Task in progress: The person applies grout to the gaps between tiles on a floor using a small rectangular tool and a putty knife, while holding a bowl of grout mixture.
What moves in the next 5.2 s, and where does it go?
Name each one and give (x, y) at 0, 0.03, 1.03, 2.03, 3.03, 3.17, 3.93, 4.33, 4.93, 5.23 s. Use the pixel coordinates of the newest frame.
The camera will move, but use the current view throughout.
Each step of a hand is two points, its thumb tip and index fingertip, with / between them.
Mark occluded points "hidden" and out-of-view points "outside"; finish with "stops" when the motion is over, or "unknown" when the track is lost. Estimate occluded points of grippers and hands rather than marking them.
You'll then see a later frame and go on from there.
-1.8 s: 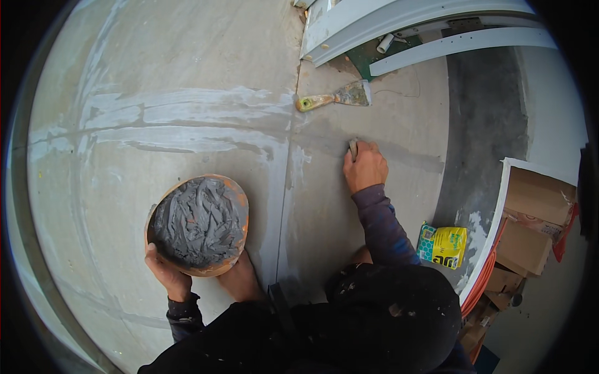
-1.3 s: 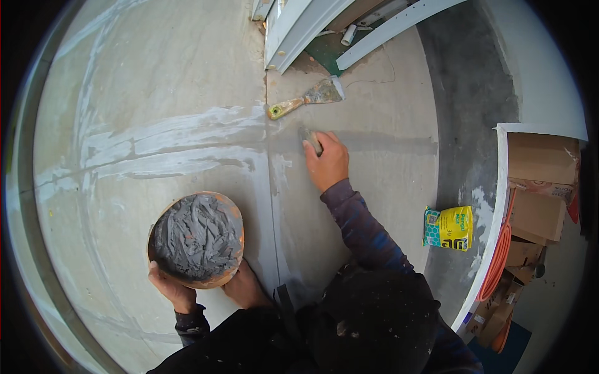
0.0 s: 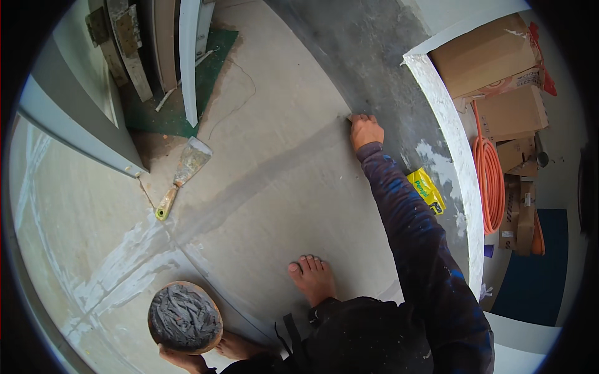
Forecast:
orange bowl of gray grout: (184, 318) (185, 314) (185, 338) outside hidden hidden hidden hidden hidden hidden
small rectangular grout spreader: (350, 119) (348, 117) (225, 201) (323, 326) hidden hidden hidden hidden hidden hidden
putty knife with yellow handle: (180, 180) (180, 180) (180, 180) (349, 263) outside outside (119, 373) (97, 355) (104, 361) (104, 361)
left hand: (161, 337)/(168, 326) (161, 334)/(167, 323) (162, 369)/(162, 352) unknown
right hand: (354, 126)/(354, 118) (352, 124)/(353, 116) (234, 213)/(227, 206) (321, 326)/(319, 323) unknown

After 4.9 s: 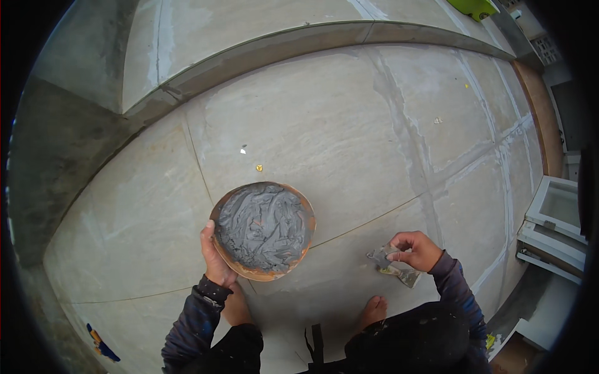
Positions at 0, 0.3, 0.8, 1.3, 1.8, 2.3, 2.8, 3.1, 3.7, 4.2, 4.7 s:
orange bowl of gray grout: (263, 231) (272, 246) (244, 315) (255, 245) (281, 227) (280, 234) (260, 256) (255, 247) (248, 241) (237, 248) (229, 245)
small rectangular grout spreader: (381, 255) (321, 270) (247, 338) (418, 242) (402, 211) (431, 199) (353, 259) (410, 222) (430, 206) (344, 260) (353, 245)
left hand: (207, 221)/(234, 209) (221, 223)/(250, 215) (196, 287)/(226, 282) (211, 235)/(233, 226) (250, 221)/(260, 211) (247, 228)/(258, 218) (215, 252)/(233, 239) (210, 246)/(228, 233) (203, 237)/(221, 224) (186, 247)/(207, 233) (184, 244)/(203, 231)
right hand: (391, 261)/(389, 254) (324, 281)/(325, 265) (251, 344)/(250, 334) (417, 243)/(421, 236) (407, 217)/(410, 210) (434, 205)/(436, 199) (359, 266)/(362, 257) (401, 231)/(405, 227) (427, 216)/(431, 207) (344, 272)/(347, 259) (355, 254)/(359, 245)

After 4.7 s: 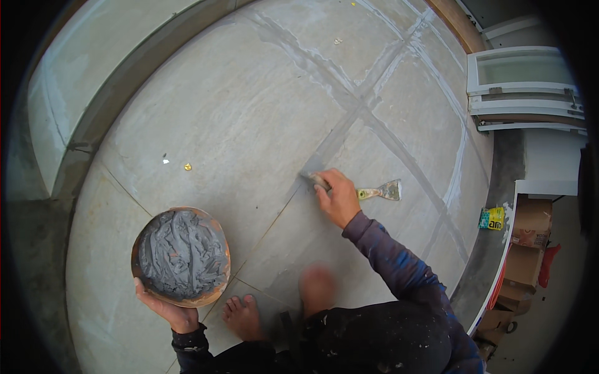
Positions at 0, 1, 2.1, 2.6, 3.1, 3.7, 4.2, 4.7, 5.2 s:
orange bowl of gray grout: (181, 257) (176, 270) (203, 248) (203, 244) (212, 239) (201, 241) (184, 278) (170, 302) (169, 302)
small rectangular grout spreader: (313, 179) (304, 196) (332, 151) (337, 133) (343, 130) (320, 148) (280, 223) (269, 255) (252, 288)
left hand: (134, 282)/(147, 257) (132, 295)/(141, 270) (159, 271)/(167, 251) (161, 266)/(167, 248) (170, 257)/(175, 240) (163, 259)/(169, 243) (146, 304)/(152, 280) (138, 327)/(142, 304) unknown
right hand: (321, 187)/(318, 175) (303, 212)/(302, 199) (334, 165)/(332, 154) (346, 144)/(341, 136) (350, 138)/(345, 131) (327, 158)/(323, 149) (288, 240)/(280, 229) (283, 264)/(271, 257) (262, 290)/(249, 283)

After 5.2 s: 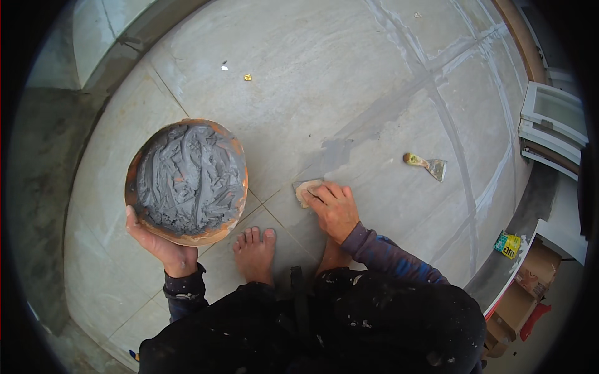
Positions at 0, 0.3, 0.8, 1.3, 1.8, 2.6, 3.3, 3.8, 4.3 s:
orange bowl of gray grout: (195, 173) (193, 174) (190, 175) (211, 160) (170, 173) (138, 270) (127, 273) (121, 278) (108, 278)
small rectangular grout spreader: (307, 192) (291, 196) (332, 151) (412, 92) (289, 170) (152, 280) (225, 269) (194, 272) (176, 283)
right hand: (318, 199)/(306, 184) (302, 204)/(292, 193) (342, 166)/(338, 150) (414, 101)/(414, 91) (295, 180)/(289, 168) (159, 288)/(148, 276) (232, 270)/(222, 260) (210, 280)/(196, 271) (187, 286)/(175, 278)

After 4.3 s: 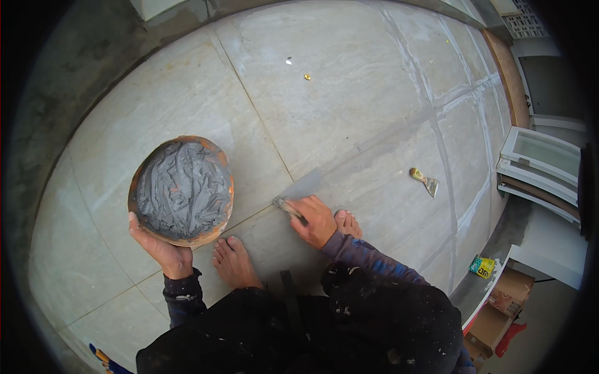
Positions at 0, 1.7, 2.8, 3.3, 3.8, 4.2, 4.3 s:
orange bowl of gray grout: (181, 192) (150, 211) hidden (143, 208) (138, 204) (138, 208) (137, 209)
small rectangular grout spreader: (288, 208) (251, 116) (212, 94) (222, 66) (245, 138) (244, 135) (230, 93)
left hand: (130, 215)/(147, 189) (113, 243)/(120, 223) unknown
right hand: (299, 211)/(294, 199) (266, 130)/(255, 121) (229, 99)/(216, 94) (239, 74)/(225, 70) (258, 135)/(241, 129) (251, 137)/(241, 132) (240, 97)/(228, 93)

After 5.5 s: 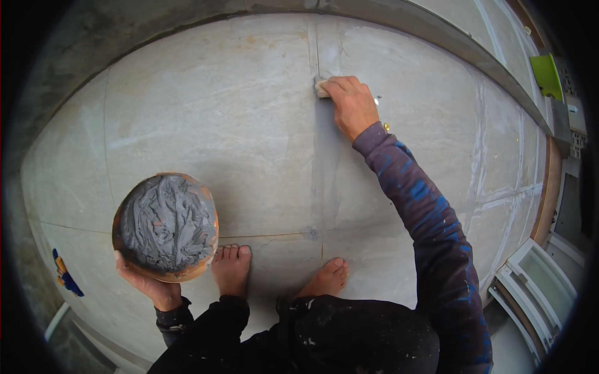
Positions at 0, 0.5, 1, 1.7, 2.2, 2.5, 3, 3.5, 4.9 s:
orange bowl of gray grout: (166, 227) (170, 251) (161, 234) (157, 237) (169, 218) (164, 220) (154, 223) (145, 227) (169, 211)
small rectangular grout spreader: (322, 87) (315, 274) (322, 149) (333, 83) (346, 32) (320, 101) (310, 70) (309, 84) (321, 229)
left hand: (115, 252)/(128, 226) (119, 280)/(130, 251) (109, 264)/(122, 236) (103, 267)/(118, 236) (114, 248)/(129, 219) unknown
right hand: (341, 100)/(328, 88) (332, 268)/(320, 257) (334, 153)/(322, 142) (348, 99)/(336, 86) (354, 51)/(345, 42) (337, 99)/(327, 90) (324, 62)/(315, 56) (335, 83)/(318, 75) (334, 236)/(320, 224)

